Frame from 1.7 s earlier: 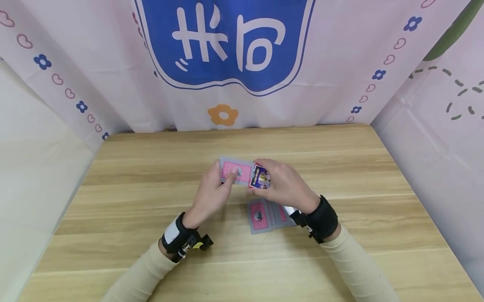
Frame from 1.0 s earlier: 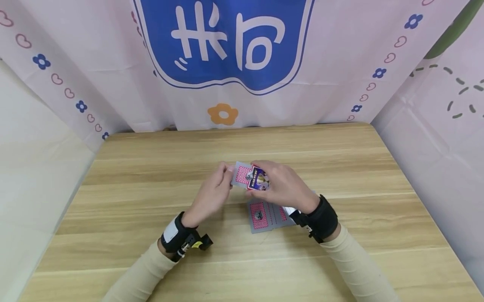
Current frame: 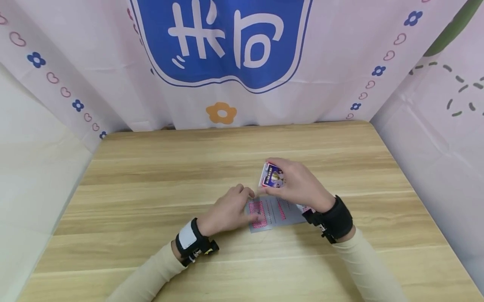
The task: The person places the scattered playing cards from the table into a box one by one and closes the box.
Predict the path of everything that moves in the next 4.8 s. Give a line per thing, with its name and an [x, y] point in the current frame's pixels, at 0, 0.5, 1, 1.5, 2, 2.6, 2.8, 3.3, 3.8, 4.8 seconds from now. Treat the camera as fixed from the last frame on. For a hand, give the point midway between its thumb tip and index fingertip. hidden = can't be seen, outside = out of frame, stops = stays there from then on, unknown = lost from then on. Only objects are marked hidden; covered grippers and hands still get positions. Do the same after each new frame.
purple playing card box: [275, 176] [296, 184] [294, 186] stops
pink-backed playing card: [258, 216] [258, 217] [254, 214] [262, 171] [265, 174] [266, 177] [264, 174] [264, 175] [266, 178] [278, 183]
left hand: [251, 207] [247, 214] [252, 211] [257, 169] [259, 172] [260, 174] [258, 171] [258, 172] [259, 176] [261, 182]
right hand: [256, 177] [278, 183] [276, 185] [272, 187] stops

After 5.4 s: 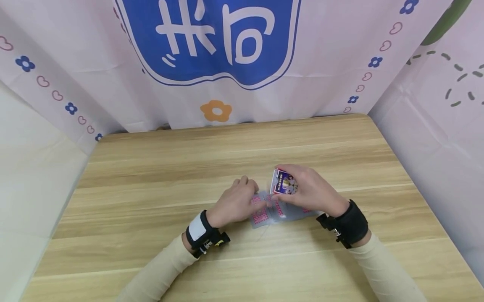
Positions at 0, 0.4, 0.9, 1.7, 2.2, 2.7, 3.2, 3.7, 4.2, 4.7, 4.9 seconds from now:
pink-backed playing card: [259, 211] [259, 209] [257, 208] [258, 203] [256, 189] [255, 169] [262, 179] [271, 181] hidden hidden hidden
left hand: [256, 198] [249, 207] [251, 204] [253, 199] [249, 185] [247, 166] [255, 175] [254, 178] [253, 186] [246, 204] [251, 197]

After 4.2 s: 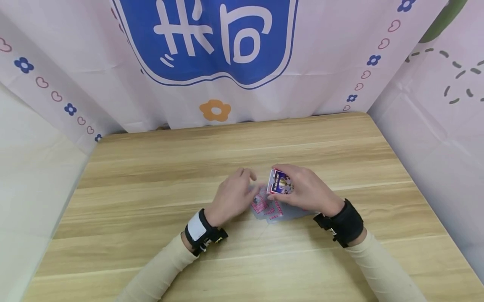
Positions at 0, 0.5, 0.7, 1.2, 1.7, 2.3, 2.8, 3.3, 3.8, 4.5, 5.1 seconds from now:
pink-backed playing card: [258, 201] [256, 203] [255, 197] [253, 170] [258, 175] [267, 179] [268, 184] hidden hidden hidden hidden
pink-backed playing card: hidden hidden hidden [265, 200] [265, 200] [265, 200] [265, 200] [265, 200] [261, 202] [254, 167] [266, 179]
left hand: [252, 185] [245, 203] [250, 196] [245, 166] [249, 171] [250, 177] [259, 187] [256, 197] [252, 202] [251, 168] [259, 182]

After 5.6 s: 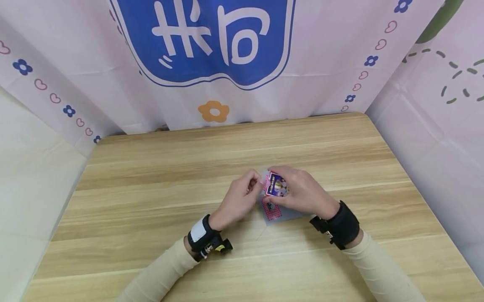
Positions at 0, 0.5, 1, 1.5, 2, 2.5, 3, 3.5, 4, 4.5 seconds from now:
purple playing card box: [278, 185] [278, 184] [285, 179] [286, 178] [285, 178] [285, 180] [286, 179] [282, 185] [283, 183] [284, 181]
pink-backed playing card: [271, 207] [271, 207] [271, 207] [270, 206] [263, 199] [257, 171] [261, 175] [263, 181] [272, 182] hidden
left hand: [256, 184] [256, 181] [256, 186] [260, 207] [256, 194] [247, 167] [253, 172] [258, 180] [258, 185] [256, 195]
right hand: [260, 185] [261, 185] [268, 179] [269, 178] [267, 178] [266, 179] [267, 178] [262, 185] [264, 183] [265, 181]

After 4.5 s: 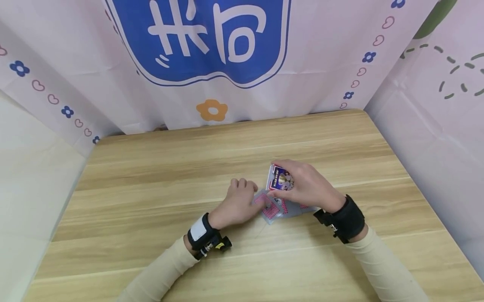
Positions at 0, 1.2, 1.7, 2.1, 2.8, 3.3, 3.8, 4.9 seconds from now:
purple playing card box: [282, 179] [290, 171] [293, 168] [293, 168] [289, 174] [288, 175] [293, 168] [289, 172]
pink-backed playing card: [268, 206] [262, 150] [266, 153] [270, 159] [272, 167] [276, 170] hidden hidden
left hand: [255, 194] [254, 146] [260, 149] [264, 154] [270, 167] [268, 172] [266, 171] [265, 198]
right hand: [263, 179] [272, 170] [275, 168] [275, 166] [271, 173] [270, 174] [275, 169] [271, 172]

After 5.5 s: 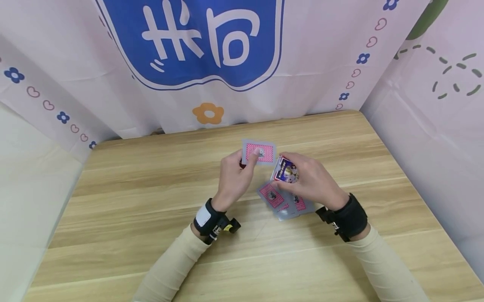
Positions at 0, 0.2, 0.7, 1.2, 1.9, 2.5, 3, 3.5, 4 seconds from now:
pink-backed playing card: [259, 153] [261, 154] [266, 159] [266, 162] [275, 170] hidden hidden hidden hidden
pink-backed playing card: [272, 195] [272, 195] [272, 195] [272, 195] [272, 195] [271, 197] [260, 155] [267, 159] [268, 164]
left hand: [252, 152] [254, 153] [260, 158] [262, 163] [266, 172] [259, 197] [255, 157] [259, 158] [262, 165]

